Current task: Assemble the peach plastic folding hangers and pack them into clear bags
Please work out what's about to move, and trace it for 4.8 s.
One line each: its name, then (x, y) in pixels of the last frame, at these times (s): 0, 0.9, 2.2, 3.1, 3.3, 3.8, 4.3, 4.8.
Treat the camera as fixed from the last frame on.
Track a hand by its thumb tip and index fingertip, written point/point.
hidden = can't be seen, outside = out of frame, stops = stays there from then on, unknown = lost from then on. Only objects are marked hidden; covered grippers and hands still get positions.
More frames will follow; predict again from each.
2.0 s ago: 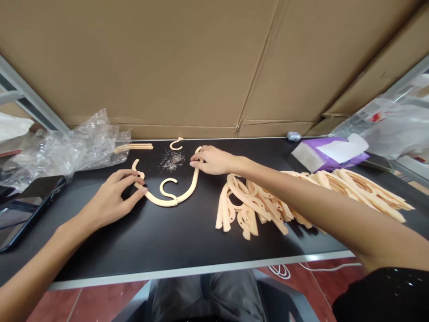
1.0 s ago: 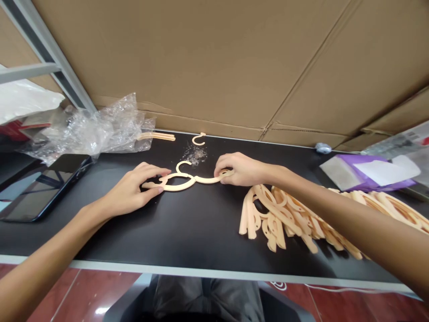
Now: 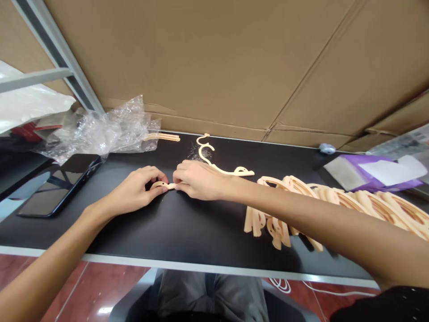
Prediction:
peach folding hanger: (211, 166) (216, 174) (211, 161) (213, 163) (213, 162) (210, 161) (213, 162) (214, 162)
left hand: (169, 186)/(166, 186) (169, 186)/(167, 192) (164, 180)/(166, 179) (171, 186)/(169, 194) (169, 186)/(167, 196) (171, 188)/(167, 196) (174, 182)/(164, 194) (173, 180)/(174, 185)
right hand: (178, 186)/(178, 188) (174, 190)/(180, 194) (178, 184)/(182, 186) (181, 184)/(182, 187) (180, 183)/(182, 188) (182, 184)/(181, 190) (180, 182)/(182, 188) (180, 177)/(182, 179)

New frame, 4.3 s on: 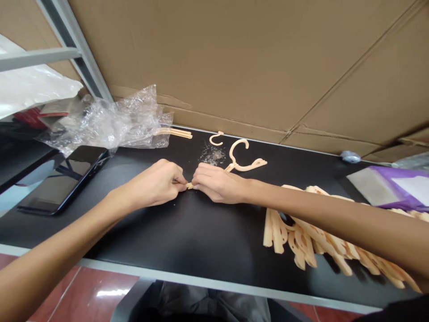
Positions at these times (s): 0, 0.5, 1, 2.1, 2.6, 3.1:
peach folding hanger: (233, 165) (232, 165) (226, 173) (213, 196) (213, 208) (205, 199)
left hand: (188, 184)/(176, 197) (187, 182)/(186, 187) (180, 182)/(186, 180) (195, 191)/(193, 188) (191, 179)/(186, 181) (189, 176)/(184, 177)
right hand: (195, 185)/(195, 191) (195, 179)/(196, 182) (265, 168)/(264, 168) (207, 201)/(203, 174) (225, 187)/(209, 172) (230, 202)/(215, 188)

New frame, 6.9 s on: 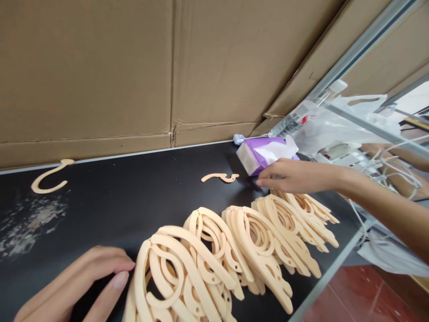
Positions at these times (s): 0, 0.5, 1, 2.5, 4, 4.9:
peach curved hanger arm: outside outside outside (39, 212) (26, 207) (26, 208)
peach curved hanger arm: outside outside outside (35, 224) outside outside
small peach hanger end piece: (221, 177) (221, 177) (214, 181) (199, 191) hidden (186, 189)
right hand: (257, 184)/(277, 191) (241, 194)/(261, 205) (223, 185)/(218, 181) (296, 234)/(281, 227) (181, 199)/(167, 199) (196, 185)/(196, 190)

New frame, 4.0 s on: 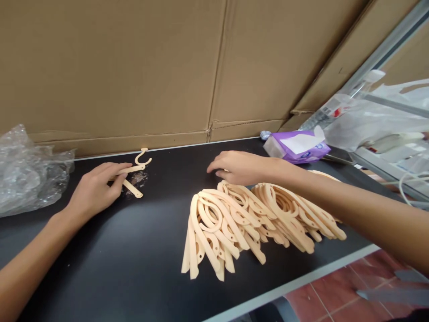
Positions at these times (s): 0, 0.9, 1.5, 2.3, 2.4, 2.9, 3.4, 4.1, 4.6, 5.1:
peach hanger hook: (142, 157) (142, 157) (142, 157) (142, 157) (142, 157) (142, 157) (142, 157) (144, 161) (116, 172) (102, 167)
peach curved hanger arm: (131, 169) (131, 169) (163, 195) (142, 214) (143, 214) (135, 204) (103, 184) (87, 195) (61, 210) (61, 210)
small peach hanger end piece: hidden (222, 165) (188, 172) (175, 202) (175, 202) (184, 184) hidden hidden hidden (196, 176)
left hand: (126, 172)/(132, 166) (126, 173)/(133, 168) (158, 196)/(170, 190) (146, 214)/(154, 208) (146, 214)/(155, 209) (135, 207)/(144, 196) (103, 186)/(114, 183) (91, 189)/(99, 184) (118, 194)/(126, 190) (105, 184)/(109, 184)
right hand: (219, 171)/(208, 174) (230, 164)/(230, 169) (191, 176)/(195, 182) (173, 203)/(181, 205) (172, 204)/(182, 206) (187, 182)/(190, 184) (156, 181)/(158, 177) (146, 169)/(150, 168) (115, 161)/(122, 170) (141, 194)/(148, 193)

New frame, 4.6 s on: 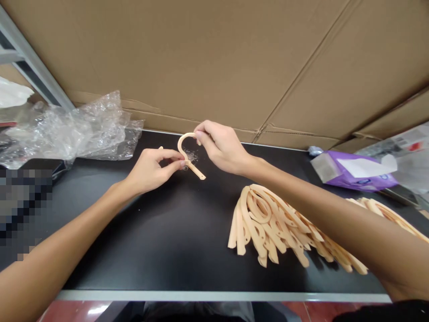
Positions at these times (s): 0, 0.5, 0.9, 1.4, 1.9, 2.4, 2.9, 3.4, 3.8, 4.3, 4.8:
peach hanger hook: (185, 143) (169, 136) (173, 137) (181, 145) (181, 143) (183, 149) (181, 156) (185, 160) (189, 168) (191, 174) (187, 172)
peach curved hanger arm: (195, 170) (184, 165) (205, 164) (213, 165) (220, 157) (226, 158) (227, 153) (228, 154) (225, 154) (221, 159) (214, 167)
left hand: (186, 162)/(187, 161) (173, 151)/(172, 152) (184, 154)/(181, 156) (191, 164)/(190, 165) (198, 161)/(194, 162) (200, 166)/(197, 168) (202, 174)/(199, 170) (203, 178)/(200, 175) (204, 183)/(203, 181) (203, 184)/(203, 185) (201, 177)/(199, 176)
right hand: (197, 132)/(196, 142) (194, 169)/(197, 171) (218, 160)/(215, 167) (222, 158)/(222, 167) (218, 146)/(229, 151) (214, 160)/(214, 162) (208, 161)/(215, 163) (213, 158)/(216, 164) (212, 160)/(214, 166) (208, 164)/(208, 169) (203, 172)/(201, 178)

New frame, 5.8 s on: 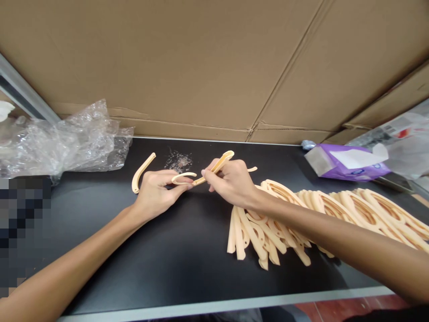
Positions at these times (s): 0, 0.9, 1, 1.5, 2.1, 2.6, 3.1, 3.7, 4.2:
peach hanger hook: (183, 178) (112, 140) (105, 135) (148, 139) (158, 149) (152, 156) (184, 173) (188, 173) (187, 178)
peach curved hanger arm: (141, 171) (141, 171) (141, 171) (154, 182) (180, 175) (209, 165) (222, 172) (239, 175) (244, 178)
peach curved hanger arm: (214, 167) (135, 153) (128, 152) (150, 160) hidden hidden hidden hidden hidden
left hand: (192, 183)/(193, 187) (153, 150)/(150, 148) (143, 146)/(140, 148) (156, 159)/(153, 163) (166, 166)/(164, 169) (181, 172)/(181, 174) (185, 188)/(180, 189) (189, 186)/(196, 186) (189, 190)/(199, 189)
right hand: (205, 170)/(207, 182) (175, 140)/(173, 156) (166, 159)/(165, 165) (158, 190)/(161, 186) (187, 172)/(188, 173) (203, 168)/(214, 141) (207, 171)/(209, 172) (216, 175)/(218, 178) (219, 181)/(219, 183)

